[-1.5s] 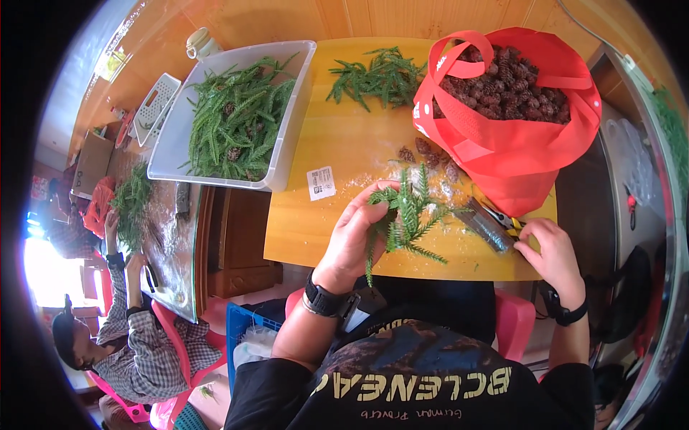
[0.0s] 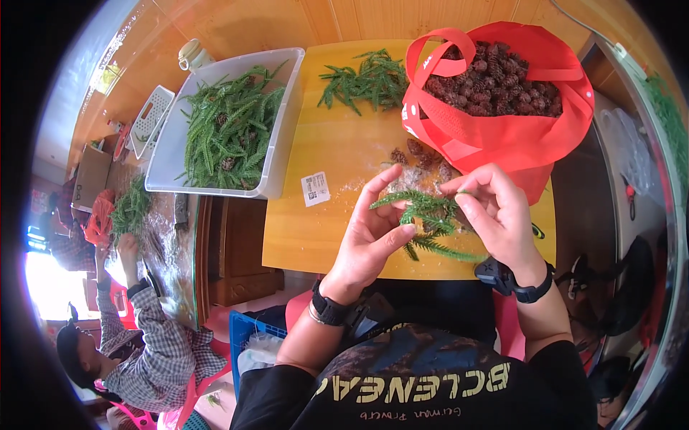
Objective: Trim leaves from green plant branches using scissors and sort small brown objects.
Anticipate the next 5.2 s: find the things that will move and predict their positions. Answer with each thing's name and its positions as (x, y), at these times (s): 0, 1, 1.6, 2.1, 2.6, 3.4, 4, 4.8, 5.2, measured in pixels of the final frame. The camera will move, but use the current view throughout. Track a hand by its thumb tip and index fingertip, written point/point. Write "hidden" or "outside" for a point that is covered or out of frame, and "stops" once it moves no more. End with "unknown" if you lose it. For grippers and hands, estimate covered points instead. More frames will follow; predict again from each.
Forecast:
green sprig wreath with pine cone: (428, 217) (430, 213) (430, 213) (432, 214) (427, 213) (254, 107) hidden hidden hidden
small brown pine cone: (398, 157) (398, 157) (398, 157) (398, 157) (398, 157) (398, 157) (398, 157) (397, 181) (395, 195)
left hand: (414, 229)/(397, 170) (409, 220)/(399, 171) (408, 219)/(400, 175) (400, 215)/(394, 178) (407, 228)/(391, 185) (218, 110)/(211, 105) (360, 150)/(368, 126) (399, 174)/(408, 169) (385, 185)/(397, 178)
right hand: (460, 200)/(464, 194) (447, 214)/(455, 188) (447, 212)/(455, 185) (451, 211)/(452, 186) (451, 214)/(452, 181) (482, 228)/(480, 208) (551, 208)/(549, 207) (494, 127)/(492, 123) (477, 202)/(477, 197)

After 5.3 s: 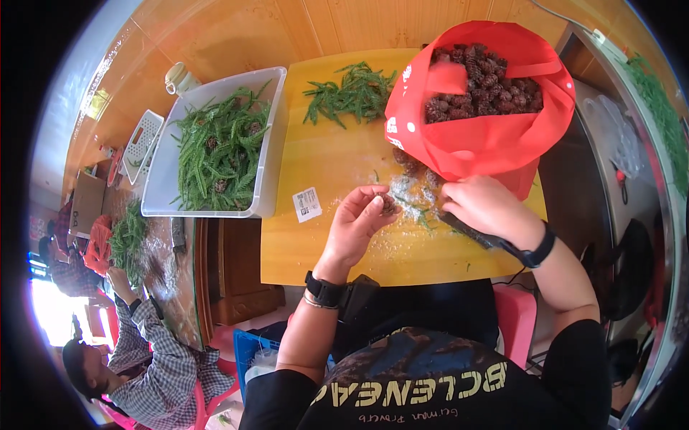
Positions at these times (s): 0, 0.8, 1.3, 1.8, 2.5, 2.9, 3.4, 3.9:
small brown pine cone: (386, 204) (396, 222) (391, 221) (395, 227) (400, 232) (400, 233) (399, 235) (397, 238)
red bag of pine cones: (480, 107) (471, 127) stops
thin brown wire: hidden hidden (398, 214) (406, 229) (406, 222) (395, 221) (404, 226) (403, 227)
left hand: (377, 200)/(386, 190) (382, 223)/(386, 212) (384, 228)/(383, 204) (393, 237)/(389, 212) (397, 241)/(394, 218) (398, 241)/(396, 221) (393, 240)/(395, 220) (383, 228)/(394, 224)
right hand: (447, 210)/(449, 207) (422, 190)/(427, 188) (411, 221)/(401, 210) (415, 232)/(413, 228) stops

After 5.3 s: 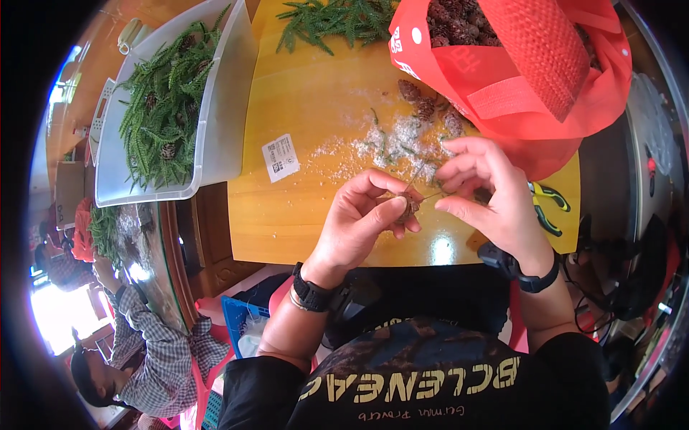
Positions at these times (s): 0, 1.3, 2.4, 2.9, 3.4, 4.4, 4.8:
small brown pine cone: (405, 206) (420, 222) (422, 217) (421, 219) (417, 215) (403, 212) (404, 218)
yellow and black pliers: (541, 200) (541, 200) (541, 200) (541, 200) (534, 191) (509, 234) (486, 233)
thin brown wire: (427, 197) (428, 212) (427, 200) (432, 203) (442, 200) (413, 195) (415, 197)
left hand: (399, 200)/(405, 191) (415, 226)/(420, 212) (418, 226)/(419, 207) (418, 224)/(422, 208) (408, 221)/(411, 200) (394, 220)/(393, 193) (395, 223)/(399, 198)
right hand: (443, 201)/(443, 158) (434, 222)/(441, 213) (440, 215)/(442, 206) (444, 217)/(447, 209) (545, 227)/(556, 196) (515, 270)/(514, 255) (490, 263)/(497, 254)

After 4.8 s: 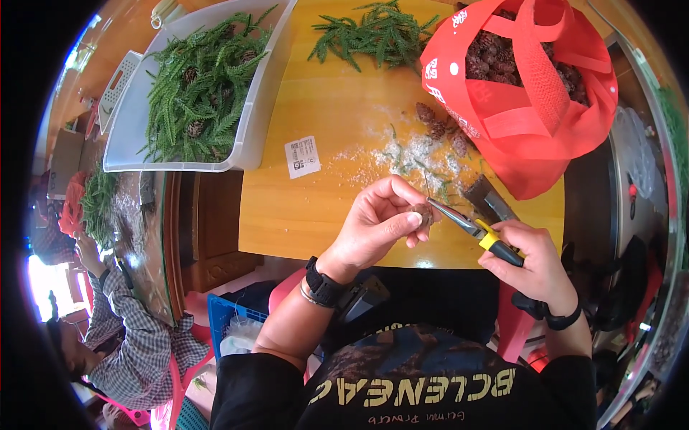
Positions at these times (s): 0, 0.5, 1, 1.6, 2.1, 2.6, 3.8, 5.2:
small brown pine cone: (421, 215) (422, 214) (421, 207) (422, 203) (416, 199) (413, 205) (478, 192) hidden
yellow and black pliers: (484, 235) (483, 236) (483, 233) (480, 230) (480, 229) (478, 230) hidden (524, 208)
thin brown wire: (428, 200) (429, 200) (430, 194) (429, 190) (424, 185) (425, 190) (491, 181) hidden
pile of green sprigs: (372, 37) (372, 37) (372, 37) (372, 37) (372, 37) (372, 37) (372, 37) (370, 69)
left hand: (414, 217)/(416, 199) (416, 217)/(418, 201) (416, 202)/(421, 194) (418, 202)/(418, 179) (421, 201)/(415, 185) (419, 209)/(414, 198) (471, 208)/(464, 174) (375, 66)/(364, 49)
right hand: (488, 262)/(493, 255) (486, 264)/(495, 249) (480, 255)/(502, 250) (481, 250)/(499, 246) (482, 249)/(499, 244) (480, 251)/(499, 245) (473, 201)/(453, 148) (422, 254)/(412, 249)

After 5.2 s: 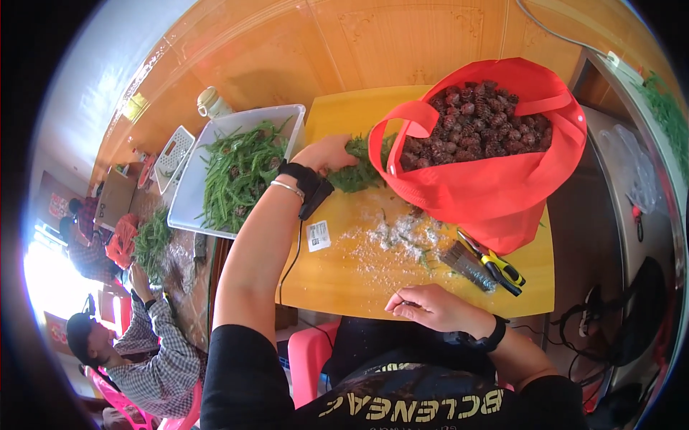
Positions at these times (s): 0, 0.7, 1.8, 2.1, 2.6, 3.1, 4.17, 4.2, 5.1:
small brown pine cone: hidden hidden (440, 266) (443, 268) (449, 271) (455, 275) (436, 276) stops
pile of green sprigs: (361, 164) (357, 194) (340, 188) stops
green branched sprig: hidden hidden (410, 261) (409, 278) (408, 277) (401, 262) (399, 274) stops
left hand: (362, 163)/(355, 147) (360, 187)/(358, 162) (402, 275)/(394, 254) (401, 286)/(399, 273) (399, 281)/(400, 270) (389, 272)/(387, 250) (397, 278)/(379, 231) (398, 278)/(380, 232) (395, 274)/(393, 259)
right hand: (396, 311)/(392, 308) (396, 312)/(393, 308) (417, 279)/(426, 248) (417, 282)/(418, 262) (417, 281)/(415, 257) (428, 282)/(441, 261) (417, 284)/(419, 266) (415, 285)/(418, 268) (420, 281)/(429, 266)

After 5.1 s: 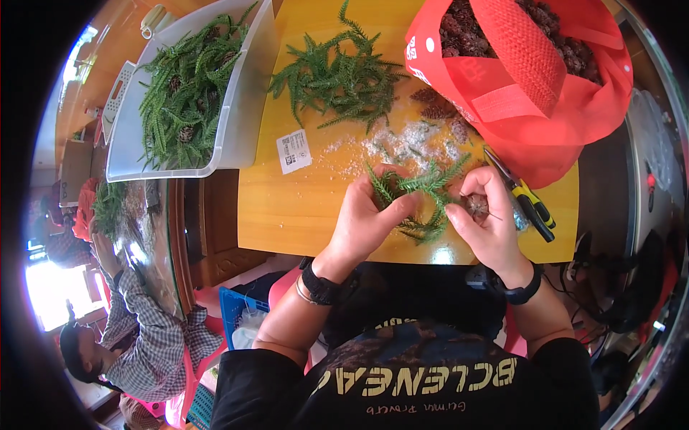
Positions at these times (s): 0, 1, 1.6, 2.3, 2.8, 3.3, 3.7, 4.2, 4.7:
green branched sprig: (421, 197) (418, 197) (428, 201) (425, 200) (426, 200) (426, 200) (426, 200) (412, 202) (424, 214)
left hand: (414, 198)/(408, 177) (386, 190)/(405, 191) (392, 201)/(407, 207) (398, 203)/(409, 213) (398, 204)/(413, 216) (402, 204)/(413, 218) (403, 203)/(414, 219) (414, 205)/(409, 181) (423, 227)/(425, 208)
right hand: (448, 211)/(463, 192) (454, 219)/(462, 201) (462, 214)/(463, 210) (459, 214)/(465, 213) (457, 214)/(461, 212) (454, 213)/(459, 212) (454, 215)/(459, 214) (438, 222)/(447, 216) (444, 214)/(448, 199)

